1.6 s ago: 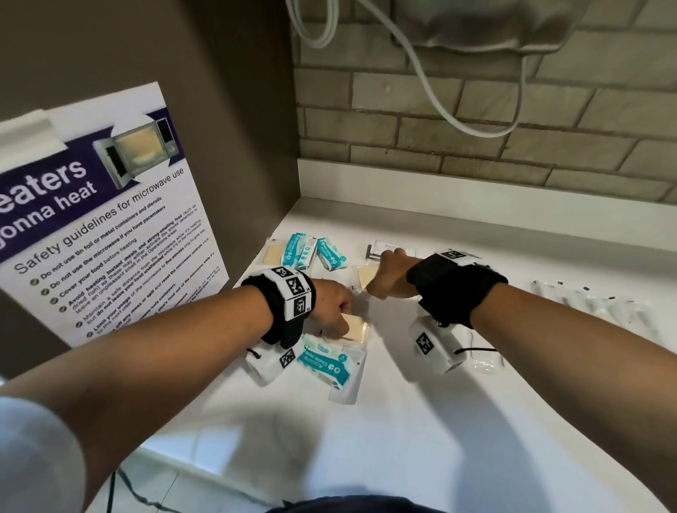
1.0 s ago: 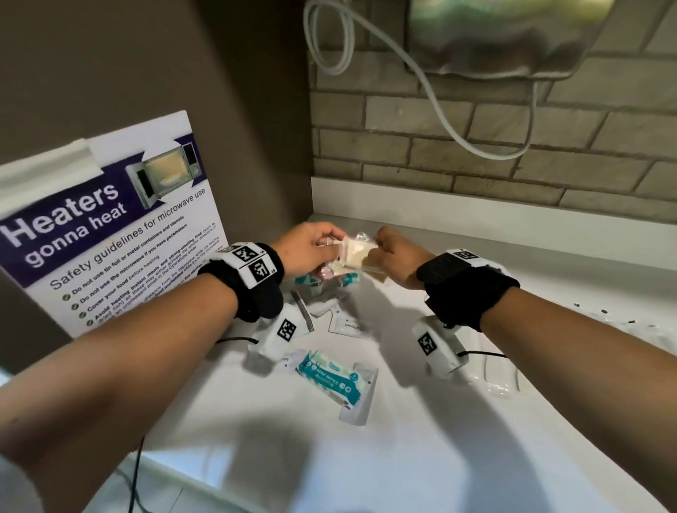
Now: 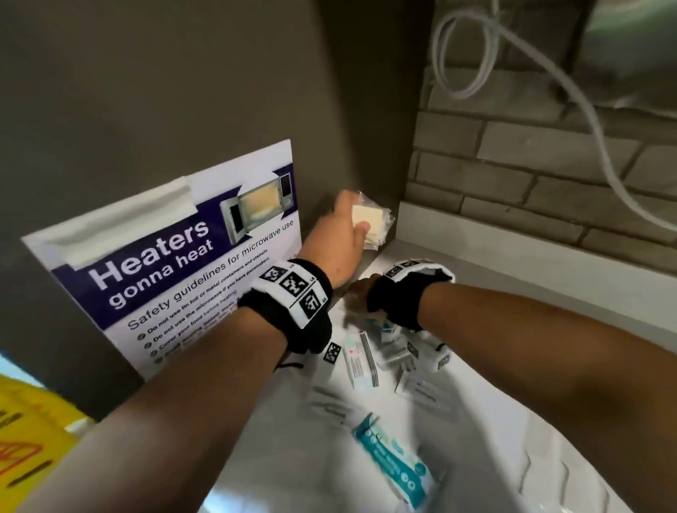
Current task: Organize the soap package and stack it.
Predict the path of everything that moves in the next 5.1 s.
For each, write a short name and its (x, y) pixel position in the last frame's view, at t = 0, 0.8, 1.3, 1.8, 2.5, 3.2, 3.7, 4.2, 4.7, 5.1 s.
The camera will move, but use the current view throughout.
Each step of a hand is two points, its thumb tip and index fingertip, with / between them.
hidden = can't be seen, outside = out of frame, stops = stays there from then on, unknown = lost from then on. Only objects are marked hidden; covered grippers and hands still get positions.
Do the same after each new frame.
stack of wrapped cream soaps: (369, 222) (363, 235) (434, 290) (600, 503) outside outside outside outside outside outside
left hand: (366, 221)/(358, 199) (359, 236)/(352, 213) (427, 289)/(435, 259) (591, 474)/(603, 457) outside outside outside outside outside outside
right hand: (358, 309)/(357, 302) (353, 289)/(349, 287) (439, 374)/(437, 350) outside/(635, 429) outside outside outside outside outside outside

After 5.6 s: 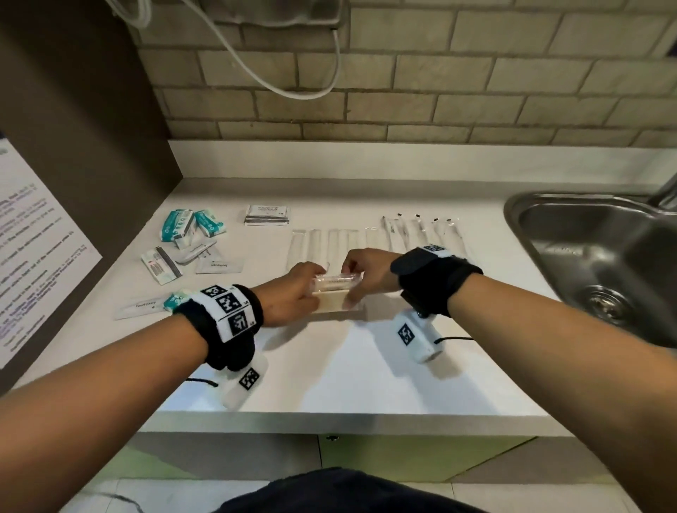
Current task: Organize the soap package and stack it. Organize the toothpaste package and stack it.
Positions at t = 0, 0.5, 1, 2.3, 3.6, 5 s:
stack of wrapped cream soaps: (334, 292) (262, 224) (252, 231) hidden (240, 232) (240, 232)
bunch of white toothpaste sachets: (196, 250) (196, 250) (196, 250) (196, 250) (175, 211) (180, 212)
white toothpaste sachet: (219, 264) hidden hidden (188, 256) (145, 221) hidden
left hand: (315, 300)/(322, 272) (249, 230)/(255, 219) (251, 231)/(247, 224) (169, 244)/(166, 241) (145, 210)/(156, 206) (153, 210)/(162, 200)
right hand: (344, 304)/(344, 277) (278, 233)/(279, 220) (263, 236)/(269, 229) (212, 256)/(215, 250) (175, 223)/(175, 206) (196, 263)/(218, 257)

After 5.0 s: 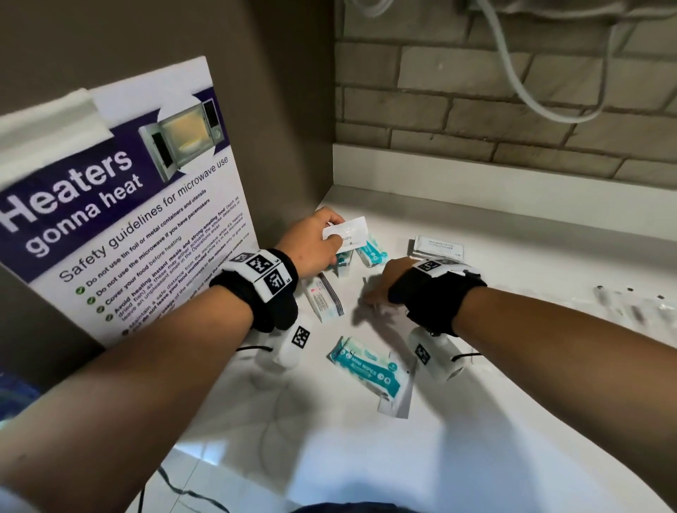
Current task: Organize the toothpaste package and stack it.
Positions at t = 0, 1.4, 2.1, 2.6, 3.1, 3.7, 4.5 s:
bunch of white toothpaste sachets: (347, 234) (363, 273) (340, 242) (342, 255) (367, 265) (402, 304) (420, 361)
white toothpaste sachet: (398, 393) (398, 393) (398, 393) (398, 393) (389, 398) (419, 317) hidden
teal wet wipe packet: (366, 366) (366, 366) (364, 366) (357, 298) (368, 302) stops
left hand: (336, 237)/(346, 226) (364, 238)/(372, 263) (338, 227)/(343, 225) (334, 236)/(342, 234) (365, 249)/(370, 247) (390, 281)/(413, 287) (405, 380)/(409, 364)
right hand: (361, 303)/(390, 302) (371, 296)/(369, 264) (354, 391)/(363, 351) (359, 316)/(365, 276) (392, 397)/(385, 366) (416, 317)/(424, 267) (431, 388)/(431, 362)

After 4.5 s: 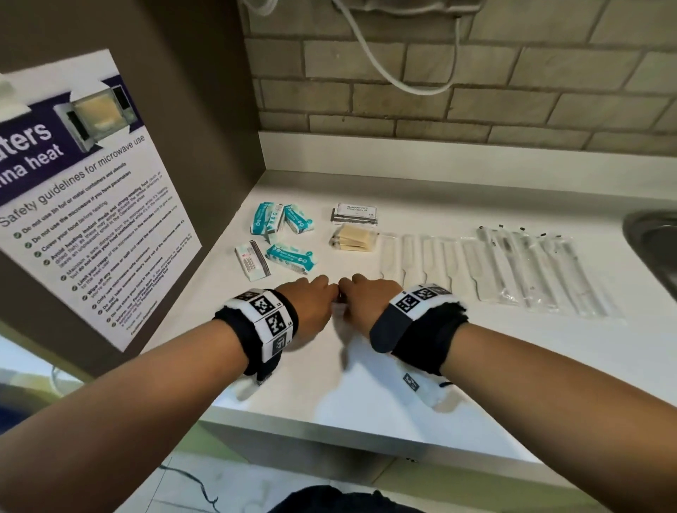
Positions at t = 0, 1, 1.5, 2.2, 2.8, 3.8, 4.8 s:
bunch of white toothpaste sachets: (338, 297) (339, 288) (349, 272) stops
left hand: (323, 310)/(329, 300) (323, 280)/(327, 271) (333, 262)/(339, 257) (337, 282)/(339, 261) (336, 278)/(339, 255) (350, 250)/(353, 231) (331, 210)/(330, 192)
right hand: (345, 313)/(345, 295) (352, 291)/(356, 278) (358, 267)/(363, 259) (359, 282)/(362, 266) (353, 275)/(360, 254) (367, 250)/(365, 232) (351, 241)/(356, 217)

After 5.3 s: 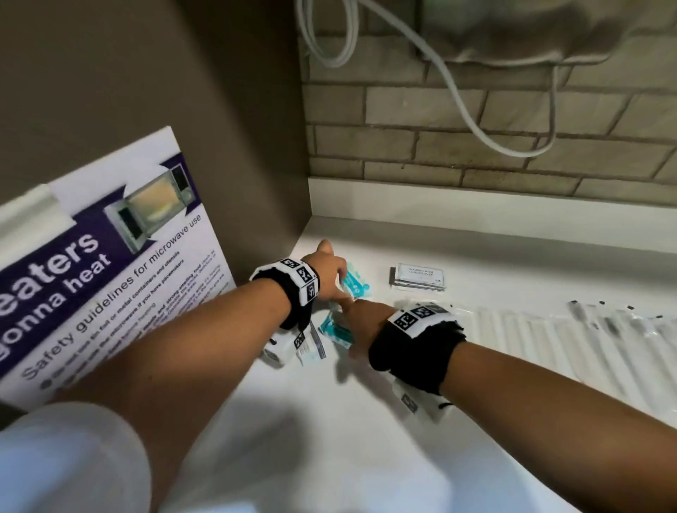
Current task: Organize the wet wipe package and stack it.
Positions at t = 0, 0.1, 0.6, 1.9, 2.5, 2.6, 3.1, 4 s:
teal wet wipe packet: (336, 330) (339, 332) (362, 288) (377, 251) (384, 248) (385, 248) (361, 259) hidden
teal wet wipe packet: hidden hidden (350, 257) (349, 322) (349, 322) (349, 322) (349, 322) (359, 306)
left hand: (348, 303)/(343, 279) (339, 296)/(340, 269) (338, 250)/(346, 243) (344, 305)/(349, 286) (375, 280)/(367, 271) (375, 277)/(363, 272) (354, 288)/(337, 288) (350, 316)/(353, 303)
right hand: (355, 349)/(349, 313) (357, 341)/(352, 306) (366, 306)/(378, 277) (382, 272)/(388, 247) (387, 269)/(397, 246) (388, 269)/(398, 247) (371, 276)/(374, 249) (358, 289)/(352, 278)

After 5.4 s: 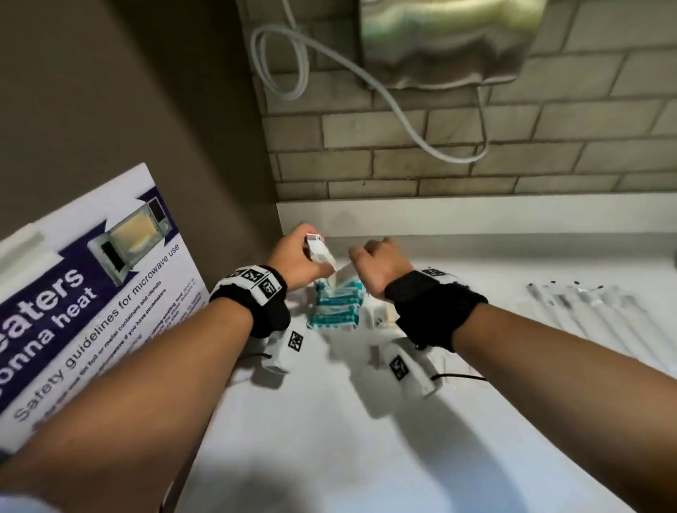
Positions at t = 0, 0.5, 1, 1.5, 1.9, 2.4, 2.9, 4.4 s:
teal wet wipe packet: (341, 287) (341, 287) (341, 287) (341, 287) (341, 287) (327, 287) stops
teal wet wipe packet: hidden (389, 286) (369, 301) (336, 374) (333, 385) (335, 372) (342, 355) (337, 359)
teal wet wipe packet with white back: (320, 252) (345, 250) (339, 269) (316, 321) (326, 350) (328, 350) (333, 334) (332, 335)
left hand: (330, 270)/(322, 243) (341, 270)/(340, 241) (333, 256)/(331, 265) (302, 308)/(304, 301) (323, 343)/(307, 325) (330, 388)/(327, 328) (342, 370)/(327, 321) (315, 313)/(312, 311)
right hand: (351, 248)/(359, 265) (391, 262)/(390, 271) (382, 264)/(384, 294) (341, 354)/(351, 355) (341, 352)/(349, 335) (338, 307)/(338, 286) (341, 295)/(339, 285) (344, 299)/(331, 292)

